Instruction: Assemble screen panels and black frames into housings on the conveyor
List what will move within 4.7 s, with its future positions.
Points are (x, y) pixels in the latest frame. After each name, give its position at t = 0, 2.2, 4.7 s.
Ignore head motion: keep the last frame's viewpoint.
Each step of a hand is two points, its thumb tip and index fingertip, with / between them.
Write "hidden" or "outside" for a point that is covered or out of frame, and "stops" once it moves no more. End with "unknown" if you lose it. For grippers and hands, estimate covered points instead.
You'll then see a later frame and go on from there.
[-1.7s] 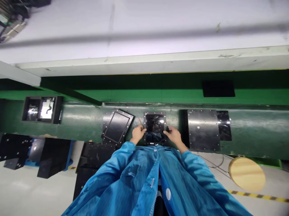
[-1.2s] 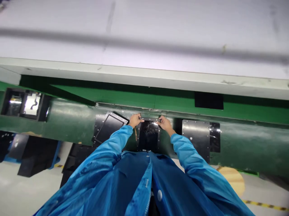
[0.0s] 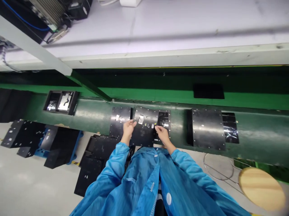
black metal cover plate: (144, 125) (207, 126) (207, 126)
black housing frame: (120, 123) (146, 123) (162, 120)
glossy black screen panel: (209, 91) (209, 91) (180, 85)
left hand: (136, 121)/(134, 120) (144, 121)/(143, 118) (170, 88)/(167, 87)
right hand: (156, 127)/(156, 126) (148, 119)/(151, 120) (169, 125)/(169, 122)

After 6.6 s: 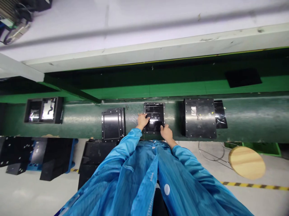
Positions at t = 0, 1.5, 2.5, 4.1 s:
black metal cover plate: (112, 125) (112, 125) (112, 125) (150, 119)
left hand: (149, 118)/(148, 115) (144, 129)/(143, 129) (144, 106)/(143, 111) (143, 128)/(142, 123)

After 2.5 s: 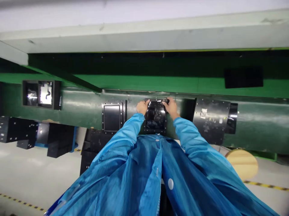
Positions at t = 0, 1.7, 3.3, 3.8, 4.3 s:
black metal cover plate: (112, 118) (154, 116) hidden (217, 127) (217, 127)
black housing frame: hidden (116, 117) (116, 117) (122, 114) (138, 117)
left hand: (149, 102)/(146, 107) (145, 127)/(145, 121) (192, 135)/(186, 122) (115, 117)/(108, 116) (137, 120)/(136, 115)
right hand: (163, 104)/(168, 100) (166, 117)/(164, 119) unknown

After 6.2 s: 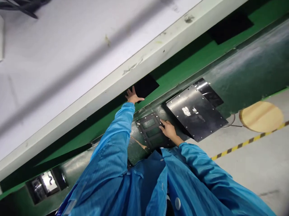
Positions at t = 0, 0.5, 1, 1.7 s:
black housing frame: (153, 130) (154, 133) (152, 137) (152, 137)
black metal cover plate: (109, 189) (118, 187) stops
glossy black screen panel: (146, 86) (136, 102) (151, 145) (151, 137)
left hand: (144, 98)/(133, 88) (132, 102)/(126, 104) (150, 156)/(146, 151) (151, 145)/(149, 146)
right hand: (161, 127)/(160, 121) (154, 125)/(153, 126) (152, 135)/(154, 135) (151, 128)/(153, 125)

